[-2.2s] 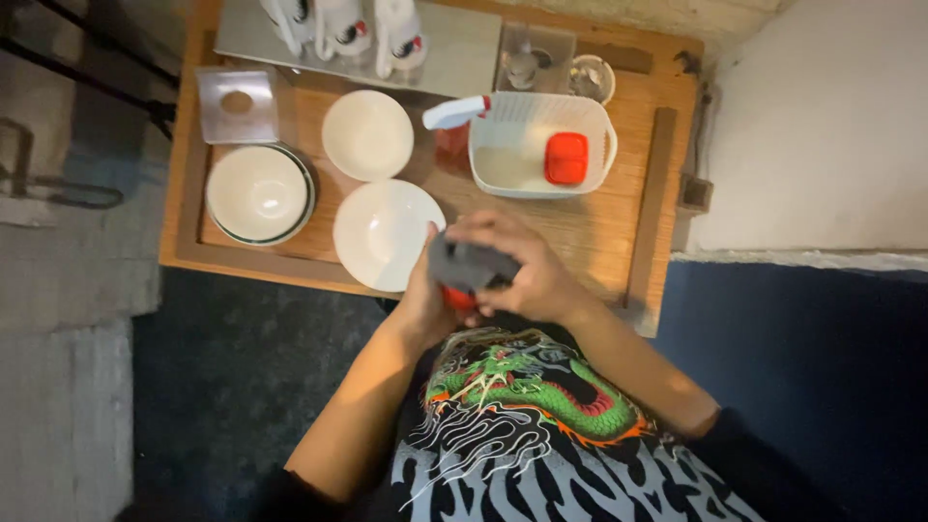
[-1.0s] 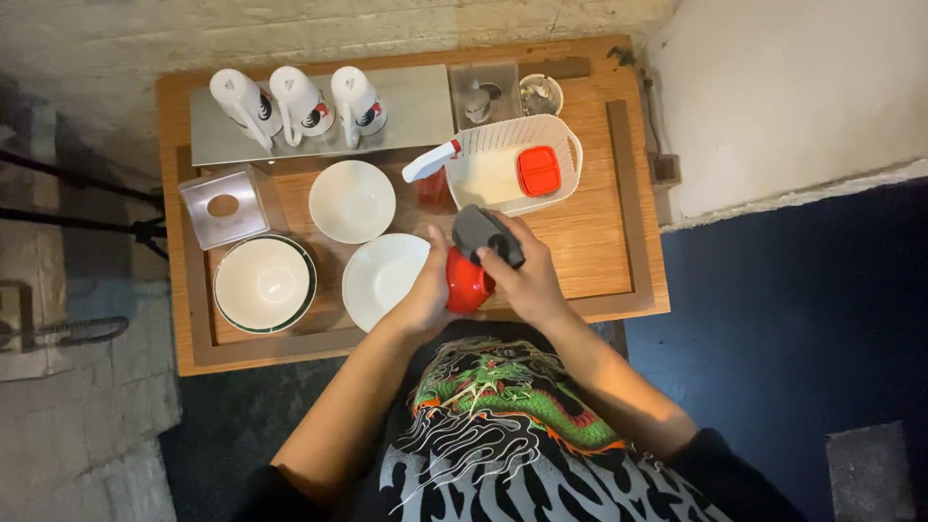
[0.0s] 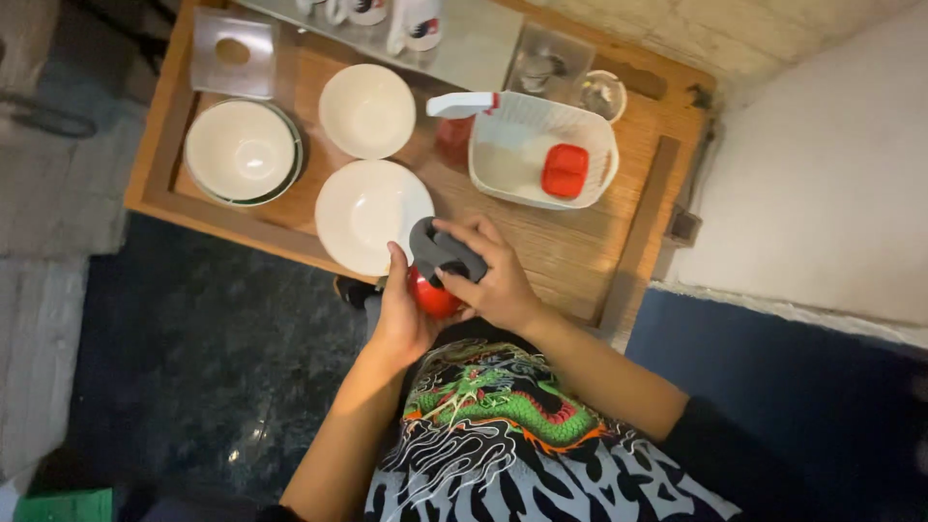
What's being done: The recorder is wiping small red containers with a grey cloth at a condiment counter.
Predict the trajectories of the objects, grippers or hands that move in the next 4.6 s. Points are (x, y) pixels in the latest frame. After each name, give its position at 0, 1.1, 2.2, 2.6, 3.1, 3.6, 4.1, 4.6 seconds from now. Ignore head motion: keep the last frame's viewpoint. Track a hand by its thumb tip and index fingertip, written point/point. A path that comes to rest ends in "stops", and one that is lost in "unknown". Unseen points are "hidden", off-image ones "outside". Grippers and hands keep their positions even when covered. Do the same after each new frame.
small round red bowl: (434, 291) (343, 241) (392, 229) (442, 284) (463, 318) (358, 251) (306, 218) (303, 191)
grey cloth: (444, 252) (337, 198) (400, 272) (474, 258) (474, 294) (386, 281) (353, 203) (354, 188)
left hand: (389, 247)/(451, 246) (293, 201)/(364, 242) (339, 247)/(411, 211) (404, 259)/(461, 256) (422, 249)/(492, 260) (299, 239)/(377, 226) (239, 192)/(299, 159) (234, 163)/(318, 152)
right hand: (438, 283)/(432, 231) (338, 227)/(330, 178) (407, 305)/(405, 239) (468, 291)/(466, 234) (485, 317)/(466, 266) (401, 303)/(385, 263) (333, 230)/(353, 183) (340, 214)/(362, 154)

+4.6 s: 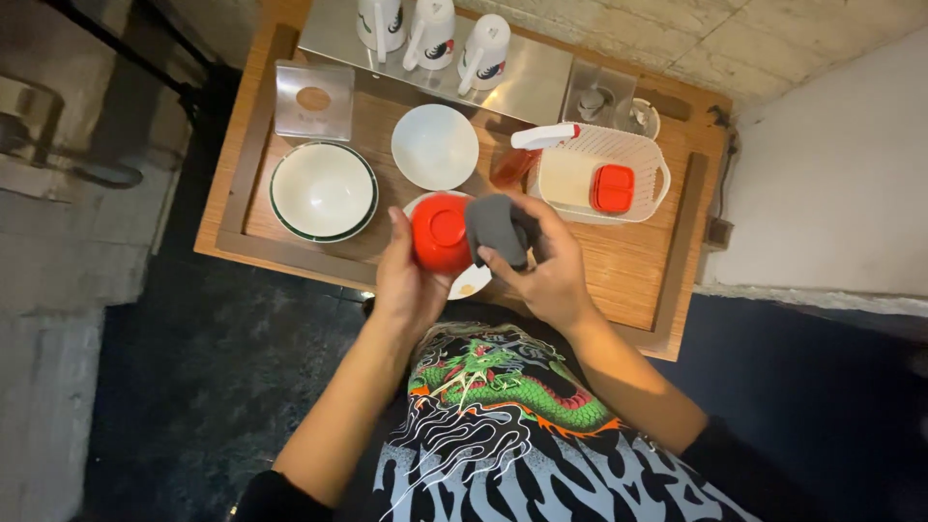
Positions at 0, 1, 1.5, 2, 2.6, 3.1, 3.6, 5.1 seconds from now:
small round red bowl: (442, 233) (430, 247) (388, 269) (301, 262) (252, 223) (261, 196) (307, 197) (589, 274)
grey cloth: (499, 231) (512, 241) (443, 254) (330, 237) (238, 227) (269, 172) (348, 166) (634, 282)
left hand: (387, 209)/(450, 195) (405, 252)/(440, 214) (356, 267)/(402, 243) (261, 265)/(321, 233) (196, 228)/(278, 205) (204, 191)/(275, 178) (246, 183)/(321, 175) (611, 323)/(557, 237)
right hand: (485, 255)/(508, 199) (503, 265)/(503, 210) (445, 290)/(431, 239) (337, 269)/(314, 223) (254, 240)/(227, 199) (264, 200)/(264, 164) (337, 196)/(347, 166) (633, 285)/(641, 258)

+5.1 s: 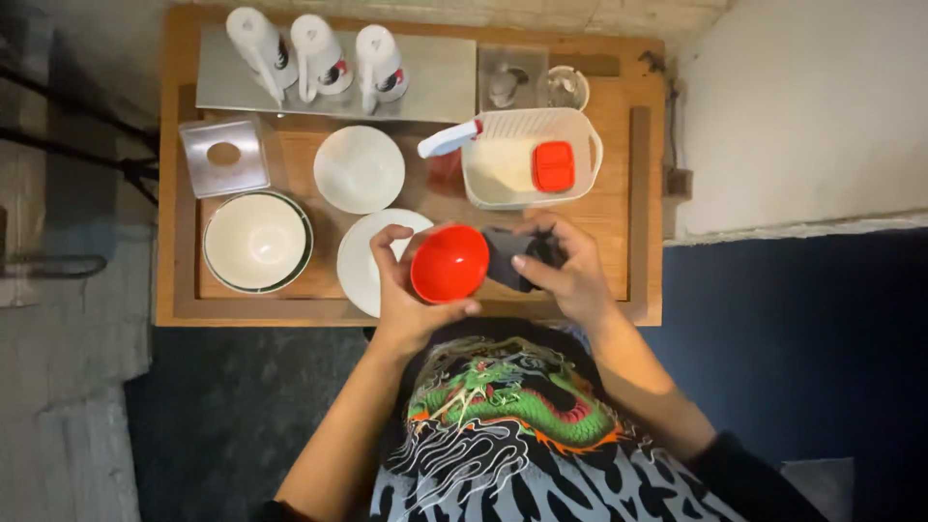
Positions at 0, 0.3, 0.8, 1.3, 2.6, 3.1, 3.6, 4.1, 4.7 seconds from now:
small round red bowl: (448, 264) (517, 270) (527, 277) (387, 265) (452, 298) (478, 297) (433, 305) (401, 276) (444, 265)
grey cloth: (519, 257) (579, 264) (551, 274) (413, 265) (481, 291) (505, 301) (448, 294) (403, 273) (461, 278)
left hand: (476, 309)/(413, 234) (533, 322)/(493, 236) (498, 266)/(530, 235) (359, 241)/(385, 229) (427, 278)/(449, 264) (448, 278)/(475, 263) (409, 262)/(449, 264) (381, 244)/(413, 245) (434, 248)/(450, 241)
right hand: (518, 260)/(522, 230) (577, 275)/(583, 244) (545, 299)/(543, 260) (401, 288)/(402, 256) (466, 314)/(468, 289) (495, 321)/(500, 285) (452, 323)/(443, 279) (408, 299)/(402, 267) (459, 293)/(456, 264)

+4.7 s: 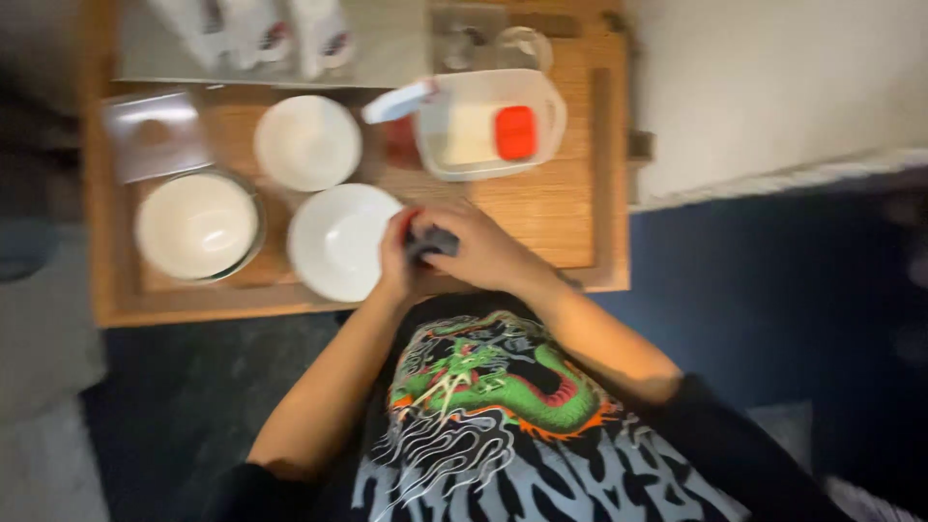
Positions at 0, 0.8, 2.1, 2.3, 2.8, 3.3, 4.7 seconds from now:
small round red bowl: (415, 235) (444, 269) (269, 299) (269, 304) (271, 304) (309, 315) (338, 274)
grey cloth: (432, 244) (460, 265) (291, 299) (289, 304) (285, 318) (317, 308) (333, 295)
left hand: (403, 217)/(420, 209) (415, 251)/(440, 242) (277, 307)/(278, 269) (276, 310)/(277, 273) (264, 308)/(280, 285) (277, 294)/(311, 284) (325, 248)/(350, 244)
right hand: (431, 260)/(425, 229) (465, 282)/(456, 243) (236, 465)/(240, 460) (264, 320)/(264, 293) (277, 353)/(258, 299) (323, 315)/(327, 284) (321, 320)/(330, 273)

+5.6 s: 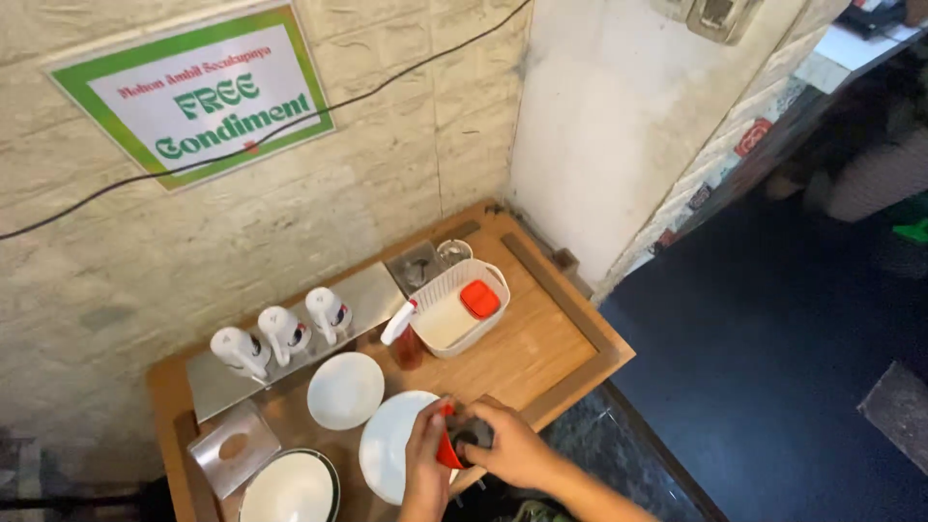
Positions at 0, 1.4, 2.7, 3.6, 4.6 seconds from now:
small round red bowl: (451, 438) (520, 362) (524, 358) (510, 378) (378, 430)
grey cloth: (471, 436) (548, 346) (550, 340) (536, 368) (411, 384)
left hand: (431, 412)/(445, 398) (500, 355)/(502, 341) (503, 346)/(508, 332) (487, 370)/(493, 355) (357, 426)/(355, 409)
right hand: (464, 450)/(460, 423) (553, 360)/(540, 347) (549, 349)/(535, 330) (544, 385)/(520, 374) (420, 398)/(407, 367)

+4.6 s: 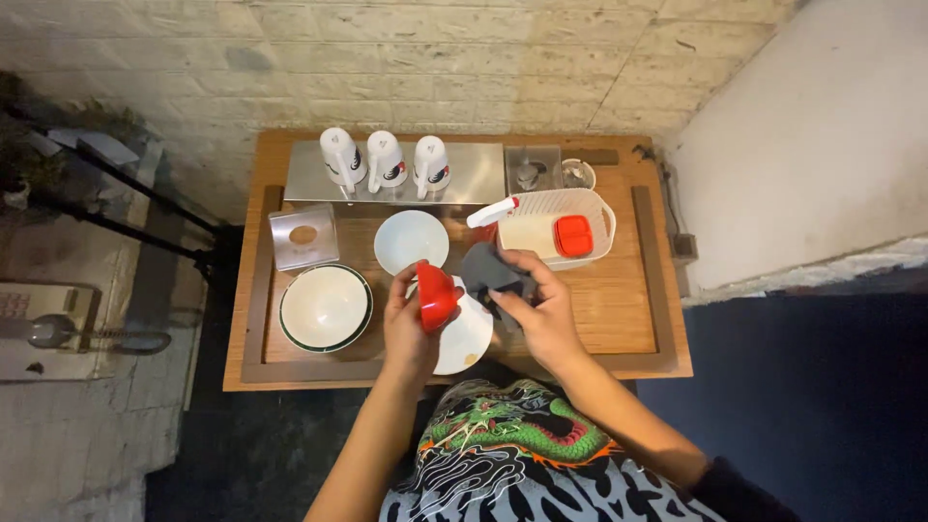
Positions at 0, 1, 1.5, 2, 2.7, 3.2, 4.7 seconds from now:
small round red bowl: (436, 296) (375, 294) (413, 339) (374, 315) (380, 307) (403, 321) (431, 305)
grey cloth: (494, 278) (407, 346) (409, 312) (420, 336) (424, 306) (422, 296) (443, 293)
left hand: (423, 281)/(426, 264) (349, 281)/(367, 263) (381, 298)/(423, 284) (337, 296)/(383, 277) (343, 288)/(380, 266) (358, 315)/(412, 281) (418, 325)/(423, 320)
right hand: (496, 296)/(499, 260) (411, 363)/(403, 337) (411, 340)/(409, 311) (428, 358)/(418, 337) (424, 322)/(420, 297) (425, 308)/(419, 281) (453, 312)/(440, 281)

